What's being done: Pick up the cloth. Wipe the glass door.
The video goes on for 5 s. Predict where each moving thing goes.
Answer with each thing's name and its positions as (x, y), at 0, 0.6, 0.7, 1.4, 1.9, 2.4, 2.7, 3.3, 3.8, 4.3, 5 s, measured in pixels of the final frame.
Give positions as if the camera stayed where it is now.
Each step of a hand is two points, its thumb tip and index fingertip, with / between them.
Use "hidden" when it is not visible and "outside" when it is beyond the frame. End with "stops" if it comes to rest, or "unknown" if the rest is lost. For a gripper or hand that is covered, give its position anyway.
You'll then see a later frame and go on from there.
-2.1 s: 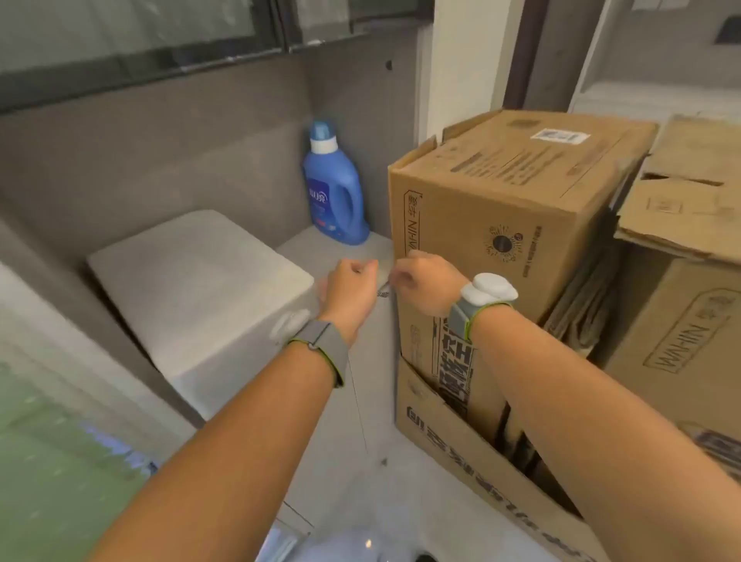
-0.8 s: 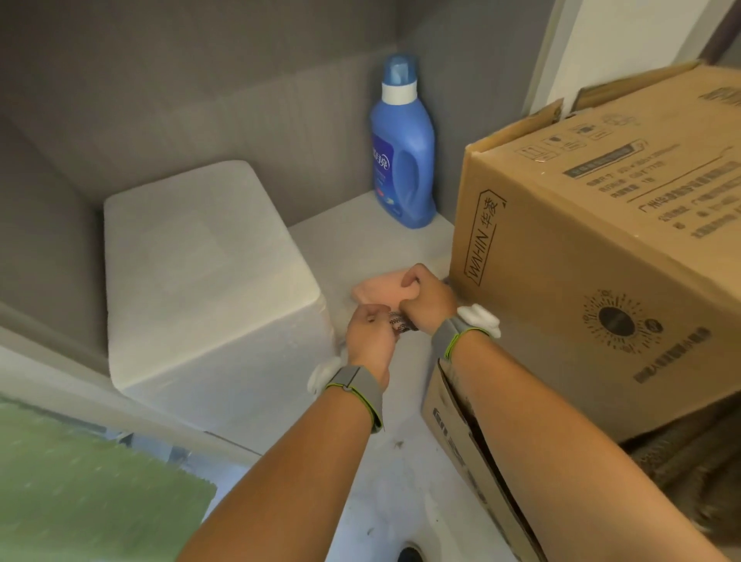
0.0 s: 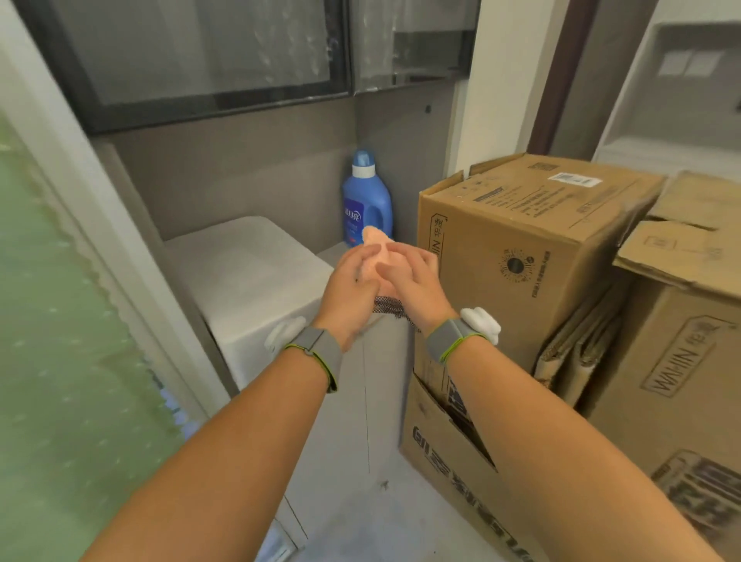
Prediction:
pink cleaning cloth: (379, 267) (282, 156) (259, 123) (243, 68) (241, 90) (290, 99) (331, 93) (358, 94) (432, 70) (417, 82) (367, 98)
left hand: (367, 286)/(379, 249) (236, 161)/(266, 160) (204, 133)/(229, 130) (162, 79)/(154, 34) (183, 70)/(175, 37) (235, 98)/(228, 93) (249, 113)/(242, 106) (317, 121)/(309, 121) (330, 122)/(316, 136) (325, 125)/(312, 135) (312, 126)/(300, 133)
right hand: (378, 268)/(382, 248) (289, 201)/(291, 133) (271, 180)/(274, 105) (212, 121)/(236, 50) (240, 162)/(232, 83) (266, 152)/(276, 96) (313, 138)/(331, 88) (345, 132)/(350, 89) (422, 92)/(437, 61) (410, 99)/(421, 68) (359, 126)/(355, 88)

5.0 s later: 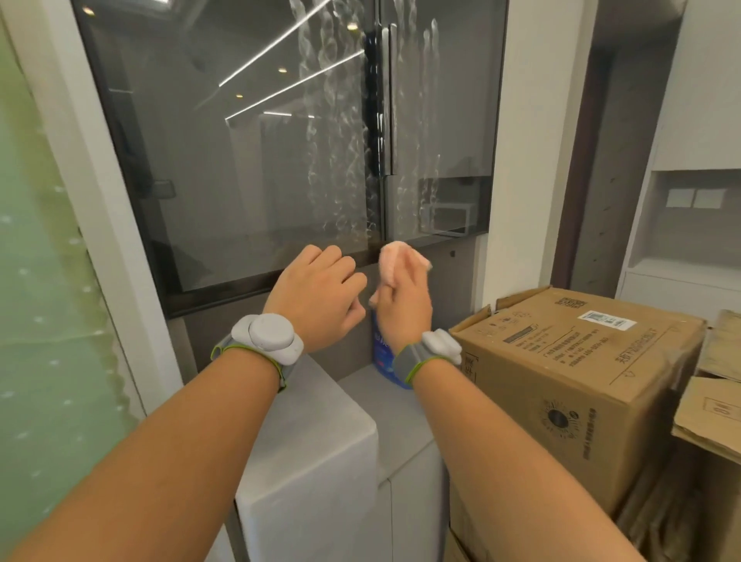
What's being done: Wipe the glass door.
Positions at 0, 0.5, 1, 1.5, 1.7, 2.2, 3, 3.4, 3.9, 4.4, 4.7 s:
pink cleaning cloth: (398, 261) (318, 247) (314, 240) (314, 235) (343, 230) (370, 245) (323, 176) (303, 142) (334, 149) (341, 205) (338, 160)
left hand: (351, 294)/(340, 298) (267, 235)/(271, 217) (254, 224)/(257, 178) (263, 226)/(262, 173) (258, 230)/(262, 177) (274, 218)/(274, 181) (263, 206)/(263, 159) (240, 147)/(229, 76) (250, 159)/(233, 80) stops
right hand: (391, 283)/(388, 253) (298, 267)/(324, 232) (275, 276)/(307, 227) (278, 261)/(313, 218) (321, 239)/(368, 217) (339, 258)/(380, 229) (294, 223)/(322, 153) (274, 181)/(297, 116) (308, 169)/(363, 132) (314, 219)/(366, 182) (307, 184)/(355, 137)

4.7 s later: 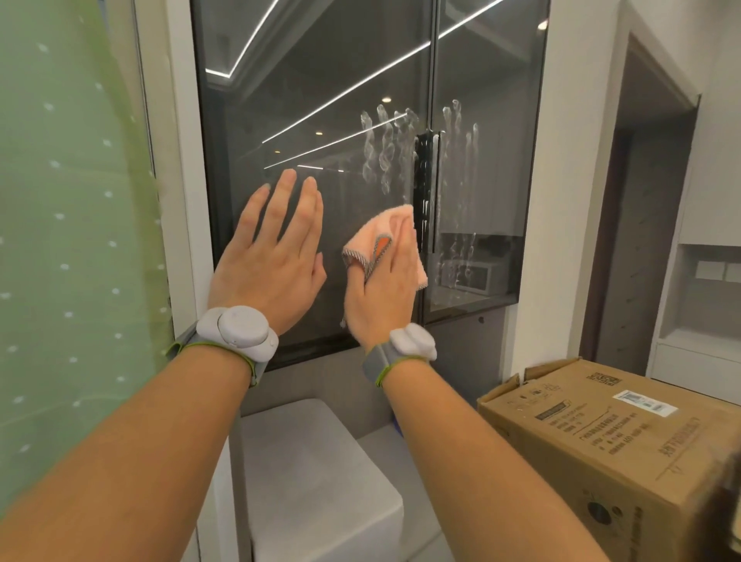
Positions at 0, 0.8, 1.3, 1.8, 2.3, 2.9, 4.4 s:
pink cleaning cloth: (388, 241) (379, 275) (386, 221) (344, 181) (357, 123) (372, 142) (376, 150)
left hand: (317, 244)/(311, 181) (317, 244)/(309, 181) (306, 247)/(309, 185) (291, 179)/(282, 115) (293, 187)/(278, 129) (282, 194)/(275, 140) (295, 204)/(285, 160)
right hand: (358, 260)/(405, 222) (355, 282)/(402, 248) (358, 215)/(407, 201) (313, 204)/(349, 152) (325, 136)/(369, 93) (339, 131)/(397, 114) (344, 137)/(394, 118)

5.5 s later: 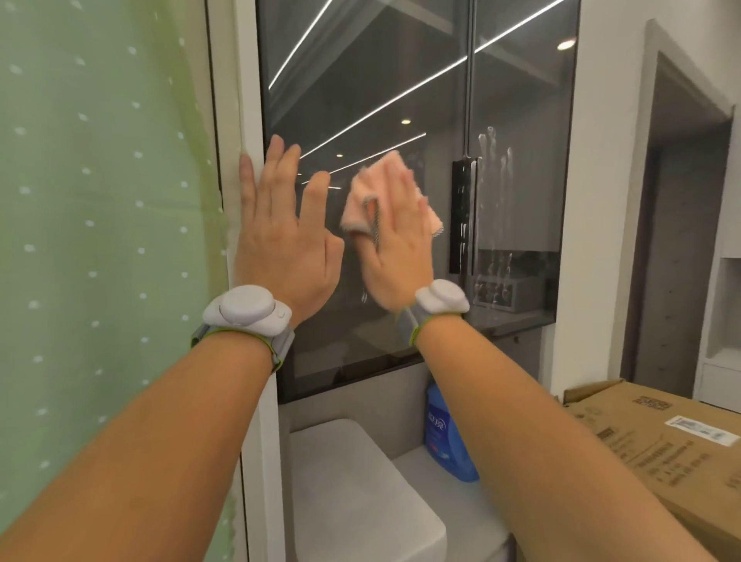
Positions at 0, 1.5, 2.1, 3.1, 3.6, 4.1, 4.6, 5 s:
pink cleaning cloth: (388, 199) (417, 313) (443, 282) (431, 190) (436, 178) (435, 175) (434, 188) (438, 206)
left hand: (315, 224)/(311, 176) (379, 310)/(379, 273) (401, 261)/(395, 238) (376, 189)/(371, 185) (373, 193)/(373, 188) (374, 187)/(374, 183) (376, 188)/(375, 185) (375, 192)/(374, 192)
right hand: (359, 223)/(379, 167) (395, 333)/(430, 302) (417, 288)/(457, 263) (393, 198)/(417, 155) (411, 162)/(443, 142) (412, 164)/(442, 146) (410, 178)/(441, 152) (420, 190)/(454, 175)

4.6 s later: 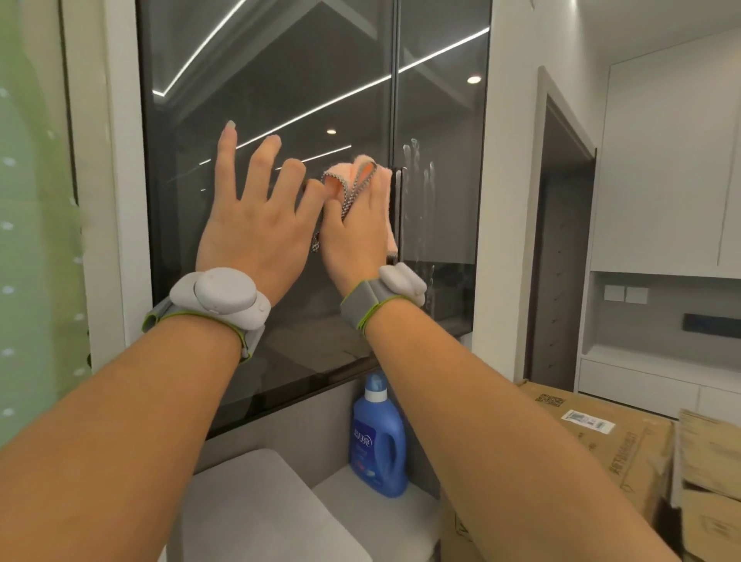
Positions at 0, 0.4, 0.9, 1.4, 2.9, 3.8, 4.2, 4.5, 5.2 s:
pink cleaning cloth: (360, 195) (364, 214) (365, 244) (362, 263) (364, 260) (364, 322) (353, 225) (358, 198) (373, 332)
left hand: (295, 188)/(295, 186) (294, 193)/(293, 194) (291, 203)/(295, 205) (289, 202)/(295, 196) (326, 227)/(301, 214) (326, 262)/(315, 210) (318, 217)/(307, 161) (306, 222)/(295, 179) (332, 277)/(324, 236)
right hand: (334, 181)/(367, 157) (345, 195)/(380, 182) (343, 234)/(379, 214) (345, 252)/(385, 236) (341, 262)/(380, 235) (333, 321)/(382, 290) (275, 254)/(311, 187) (335, 188)/(376, 166) (346, 328)/(394, 298)

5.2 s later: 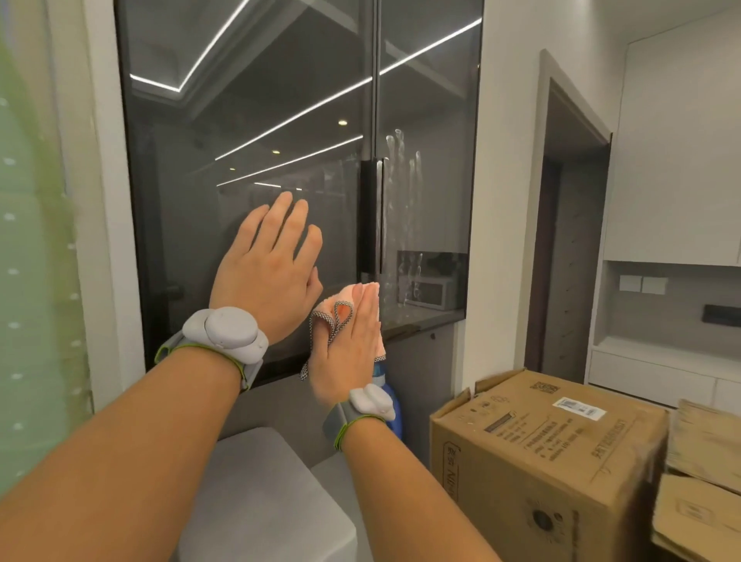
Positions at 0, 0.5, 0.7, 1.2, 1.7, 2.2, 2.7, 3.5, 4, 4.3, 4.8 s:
pink cleaning cloth: (351, 315) (396, 328) (420, 317) (415, 307) (407, 285) (409, 278) (436, 232) (433, 184) (436, 155) (409, 148) (419, 155)
left hand: (309, 262)/(302, 224) (344, 267)/(341, 219) (347, 266)/(345, 217) (351, 265)/(348, 216) (351, 267)/(347, 217) (350, 266)/(345, 218) (349, 268)/(345, 218) (342, 229)/(335, 187) (345, 232)/(339, 189) stops
right hand: (325, 311)/(372, 283) (381, 332)/(406, 305) (415, 308)/(429, 299) (401, 302)/(430, 288) (386, 284)/(415, 263) (388, 285)/(418, 255) (430, 226)/(431, 219) (428, 189)/(419, 178) (432, 145)/(419, 141) (409, 151)/(406, 130) (430, 188)/(406, 149)

